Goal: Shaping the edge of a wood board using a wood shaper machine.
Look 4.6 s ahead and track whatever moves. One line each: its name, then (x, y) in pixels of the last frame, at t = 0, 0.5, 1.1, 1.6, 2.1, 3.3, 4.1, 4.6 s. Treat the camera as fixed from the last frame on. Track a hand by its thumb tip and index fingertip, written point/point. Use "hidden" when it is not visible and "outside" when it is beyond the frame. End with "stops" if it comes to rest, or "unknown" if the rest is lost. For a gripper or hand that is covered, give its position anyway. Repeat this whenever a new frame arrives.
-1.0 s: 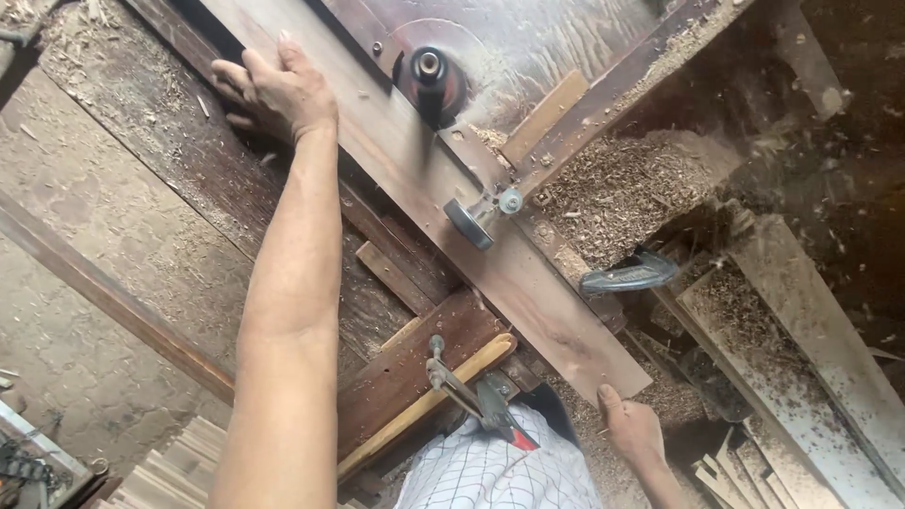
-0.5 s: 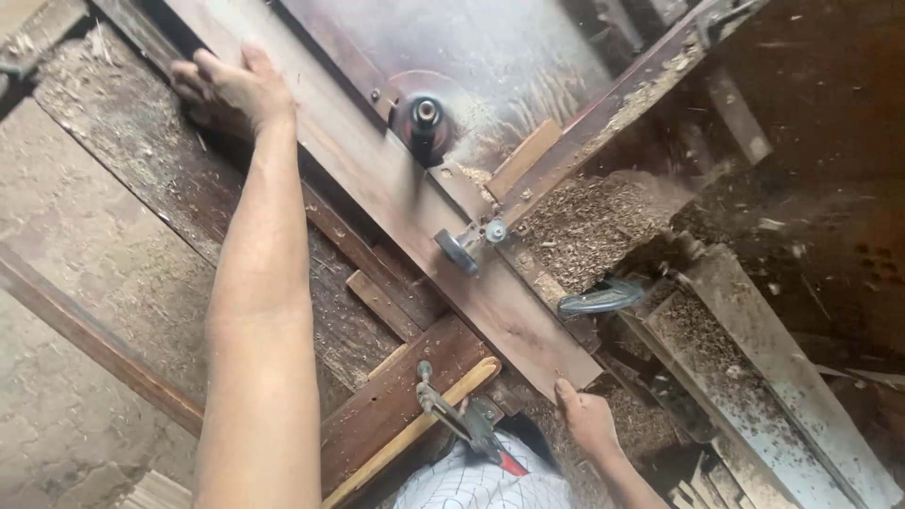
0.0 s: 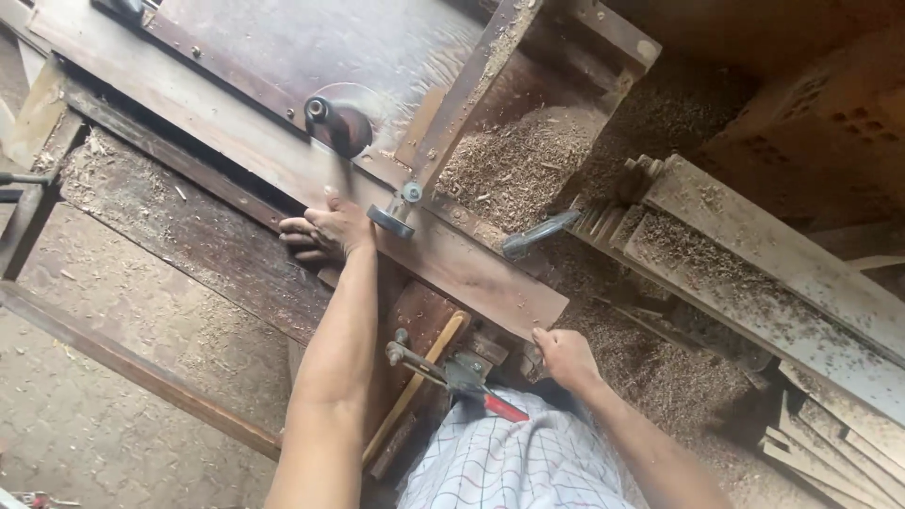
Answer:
long pale wooden board: (290, 158) (291, 168) (265, 149) (243, 144) (268, 147) (271, 145) (286, 149) (278, 143)
left hand: (328, 187)/(306, 218) (276, 156)/(267, 183) (260, 155)/(261, 186) (374, 237)/(358, 251) (334, 184)/(328, 209) (289, 158)/(294, 188) (269, 145)/(262, 168) (239, 132)/(233, 152)
right hand: (538, 331)/(542, 357) (497, 300)/(507, 328) (444, 270)/(452, 301) (440, 290)/(436, 302) (419, 263)/(422, 286) (543, 283)/(580, 242) stops

